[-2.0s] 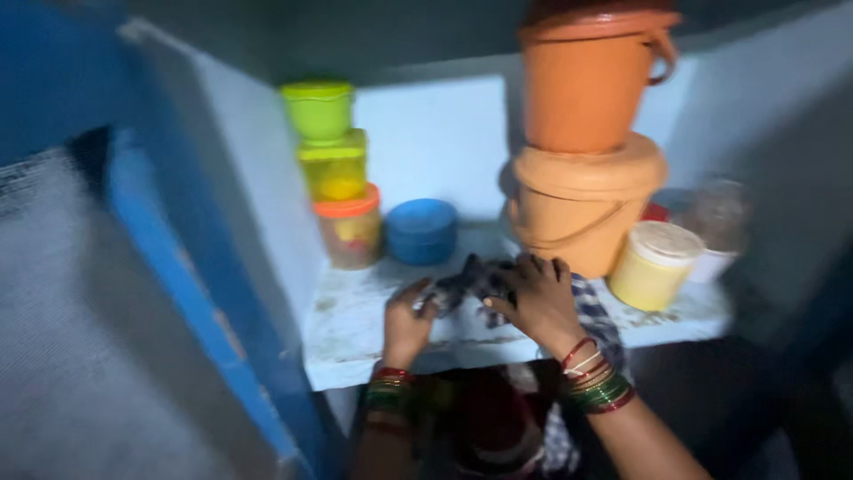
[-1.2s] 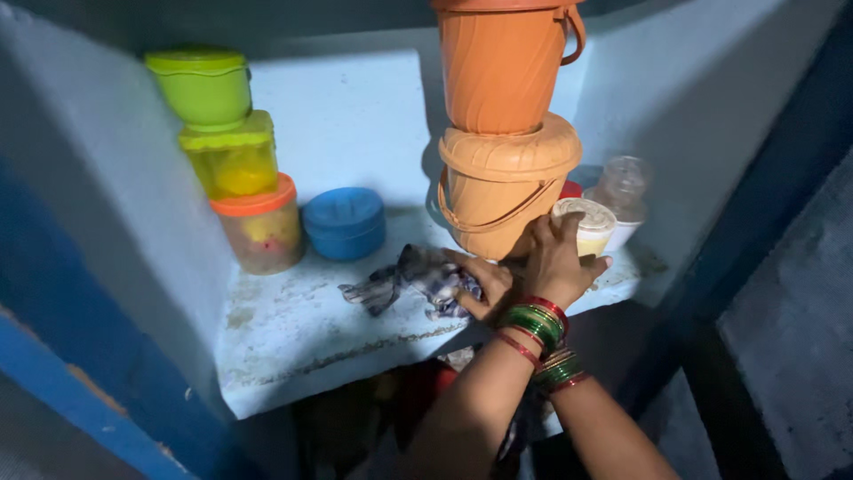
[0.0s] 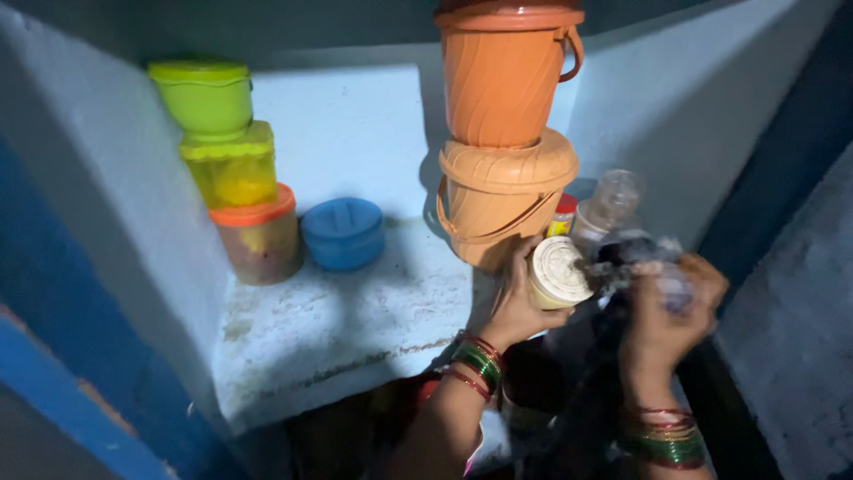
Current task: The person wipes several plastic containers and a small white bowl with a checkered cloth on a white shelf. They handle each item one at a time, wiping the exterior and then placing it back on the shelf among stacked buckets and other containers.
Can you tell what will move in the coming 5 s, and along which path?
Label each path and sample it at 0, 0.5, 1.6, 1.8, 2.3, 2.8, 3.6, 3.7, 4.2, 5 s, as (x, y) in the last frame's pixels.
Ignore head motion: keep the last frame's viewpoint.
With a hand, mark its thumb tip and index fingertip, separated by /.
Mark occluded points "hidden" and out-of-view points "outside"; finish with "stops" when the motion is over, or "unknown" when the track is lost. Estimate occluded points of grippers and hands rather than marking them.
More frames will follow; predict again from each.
checkered cloth: (633, 273) (576, 356) (575, 301) (619, 305) (547, 369) (557, 368) (658, 300) (582, 254) (640, 300) (582, 319)
pale yellow jar with white lid: (558, 273) (567, 277) (548, 267) (549, 274) (557, 288) (567, 287) (555, 287) (554, 291) (573, 284) (551, 273)
left hand: (571, 312)/(535, 238) (572, 317)/(542, 243) (565, 309)/(531, 240) (565, 294)/(521, 233) (546, 275)/(538, 245) (572, 314)/(560, 255) (570, 325)/(545, 253) (569, 325)/(548, 263) (577, 320)/(548, 249) (568, 314)/(536, 244)
right hand: (646, 263)/(664, 264) (627, 236)/(636, 231) (571, 299)/(575, 278) (633, 285)/(642, 279) (615, 273)/(593, 264) (625, 308)/(600, 292) (575, 269)/(574, 248) (571, 286)/(566, 261) (663, 275)/(659, 296) (604, 265)/(606, 265)

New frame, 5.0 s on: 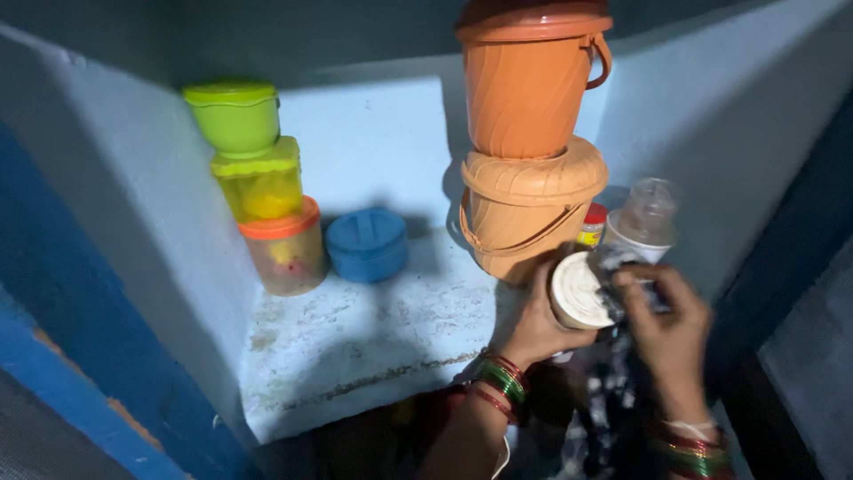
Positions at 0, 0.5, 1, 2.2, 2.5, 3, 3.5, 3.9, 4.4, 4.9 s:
checkered cloth: (614, 340) (588, 351) (576, 355) (611, 327) stops
pale yellow jar with white lid: (581, 291) (567, 282) (535, 275) (435, 243) (372, 213) (354, 208) (347, 203) stops
left hand: (600, 333)/(565, 260) (575, 308)/(532, 255) (550, 297)/(502, 251) (348, 286)/(338, 272) (330, 305)/(321, 294) (333, 310)/(327, 300) (336, 311)/(335, 300) (338, 306)/(337, 295) (440, 287)/(437, 280) (497, 296)/(494, 286)
right hand: (638, 283)/(640, 284) (658, 240)/(666, 238) (589, 285)/(588, 275) (414, 280)/(441, 226) (355, 238)/(397, 190) (361, 235)/(376, 215) (356, 241)/(371, 214) (400, 255)/(403, 234) (665, 248)/(697, 242) (628, 220)/(680, 196)

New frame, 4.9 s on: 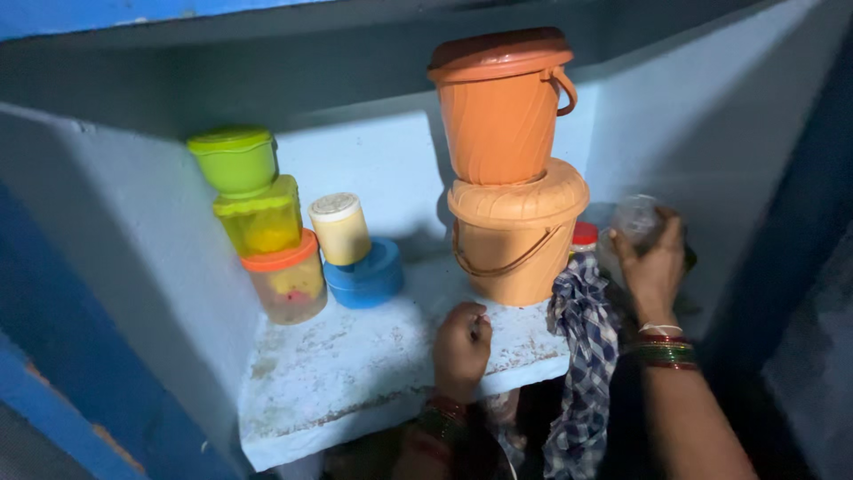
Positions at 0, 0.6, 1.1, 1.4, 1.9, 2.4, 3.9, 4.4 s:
checkered cloth: (585, 347) (585, 347) (561, 326) (564, 336) (486, 361) (528, 346) stops
small clear jar: (638, 223) (533, 302) (491, 310) (479, 296) (471, 298) (447, 295) (419, 299) (413, 319)
red-lidded jar with yellow label: (582, 240) (582, 240) (582, 240) (582, 240) (582, 240) (582, 240) (615, 207) (512, 318)
left hand: (484, 319)/(481, 309) (519, 341)/(498, 297) (508, 335)/(475, 283) (482, 312)/(463, 281) (483, 325)/(455, 280) (474, 319)/(422, 285) (443, 322)/(387, 300) (518, 349)/(472, 296)
right hand: (610, 236)/(659, 210) (533, 329)/(567, 267) (552, 312)/(575, 274) (585, 314)/(592, 299) (514, 299)/(509, 280) (528, 290)/(535, 288) (606, 219)/(642, 185) (524, 331)/(545, 277)

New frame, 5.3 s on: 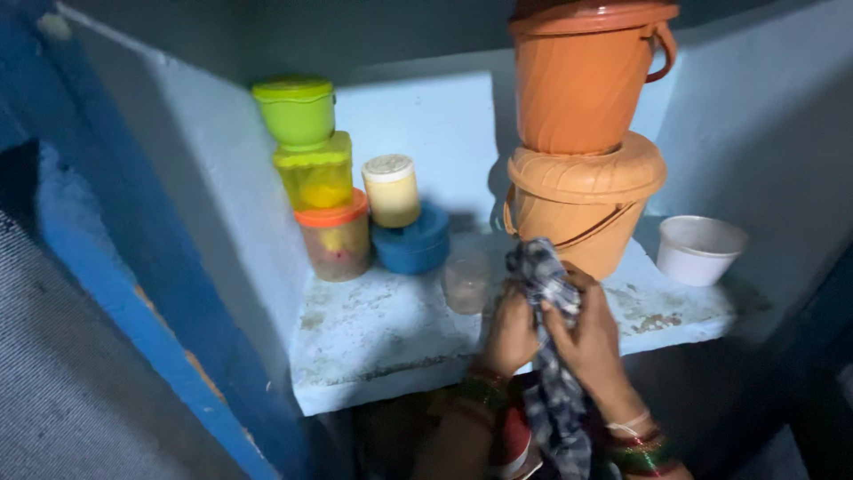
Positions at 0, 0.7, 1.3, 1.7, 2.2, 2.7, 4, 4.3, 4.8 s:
checkered cloth: (549, 320) (560, 340) (554, 310) (565, 325) stops
red-lidded jar with yellow label: hidden (534, 288) (514, 279) (570, 276) (569, 284) (568, 270) (489, 252) (474, 245) (475, 241)
left hand: (544, 308)/(548, 282) (524, 282)/(529, 265) (496, 280)/(499, 260) (547, 291)/(540, 261) (545, 301)/(540, 262) (504, 286)/(435, 248) (498, 299)/(476, 261) (497, 288)/(457, 256) (493, 296)/(458, 257)
right hand: (560, 304)/(578, 278) (587, 292)/(594, 269) (564, 297)/(569, 265) (586, 289)/(586, 263) (562, 298)/(571, 266) (555, 289)/(575, 254) (478, 269)/(485, 241) (468, 274)/(480, 235) (476, 272)/(494, 224)

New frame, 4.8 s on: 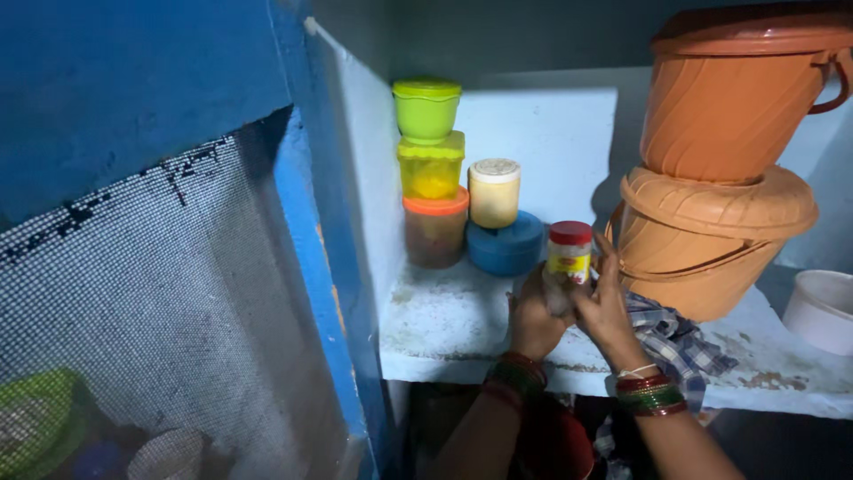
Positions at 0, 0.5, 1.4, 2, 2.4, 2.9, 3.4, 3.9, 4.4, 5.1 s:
checkered cloth: (666, 344) (666, 344) (666, 344) (666, 344) (666, 344) (666, 344) (666, 344) (659, 353) (691, 376) (725, 327)
small clear jar: (561, 295) (560, 296) (569, 239) (552, 250) (549, 191) (490, 149) (494, 143) stops
red-lidded jar with yellow label: (569, 253) (575, 260) (589, 217) (559, 222) (581, 166) (492, 103) (494, 95) stops
small white bowl: (824, 311) (824, 311) (824, 311) (824, 311) (824, 311) (824, 311) (824, 311) (824, 311) (824, 311) outside
left hand: (580, 309)/(551, 264) (576, 297)/(563, 270) (544, 303)/(529, 273) (542, 302)/(537, 275) (540, 302)/(537, 276) (544, 304)/(540, 282) (538, 301)/(536, 279) (526, 287)/(527, 274) (541, 298)/(538, 273) (825, 323)/(830, 278)
right hand: (567, 282)/(594, 239) (571, 284)/(595, 234) (568, 244)/(612, 193) (554, 245)/(573, 199) (556, 189)/(615, 147) (483, 152)/(520, 82) (489, 157)/(533, 91) (588, 284)/(600, 276) (657, 336)/(668, 313) (700, 355)/(718, 340)

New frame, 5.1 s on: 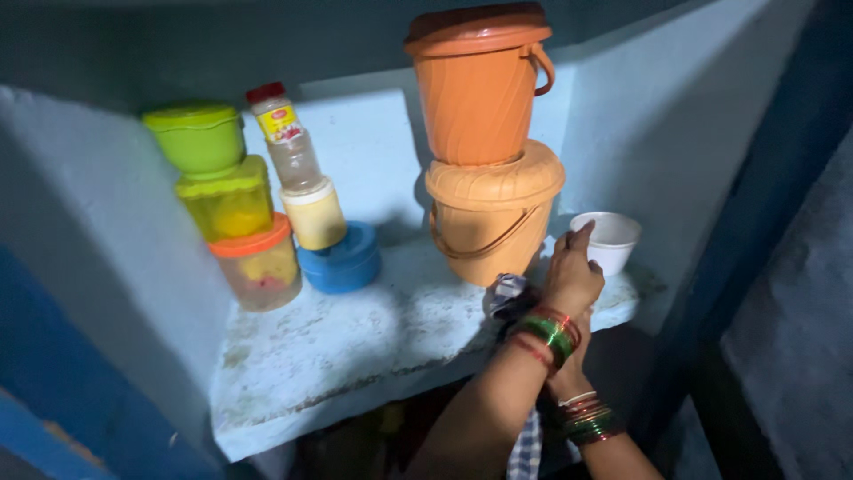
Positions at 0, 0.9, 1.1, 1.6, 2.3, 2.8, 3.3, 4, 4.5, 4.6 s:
checkered cloth: (512, 304) (520, 300) (521, 423) (500, 397) (539, 339) (519, 400) (471, 373) (471, 397) (471, 385) (466, 399)
small white bowl: (606, 243) (626, 235) (611, 237) (475, 293) (498, 302) (495, 299) (485, 302) (488, 292) (480, 306) (478, 308)
left hand: (594, 262)/(588, 225) (618, 257)/(608, 237) (587, 276)/(572, 252) (456, 327)/(439, 296) (501, 342)/(467, 267) (499, 334)/(457, 268) (497, 337)/(460, 273) (490, 329)/(454, 271) (474, 319)/(449, 281) (474, 328)/(446, 284)
right hand: (522, 318)/(531, 301) (522, 320)/(534, 309) (521, 314)/(536, 305) (519, 323)/(531, 299) (572, 296)/(600, 283) (554, 368)/(515, 351) (520, 325)/(498, 273) (527, 357)/(490, 331) (521, 330)/(533, 288) (512, 319)/(521, 295)

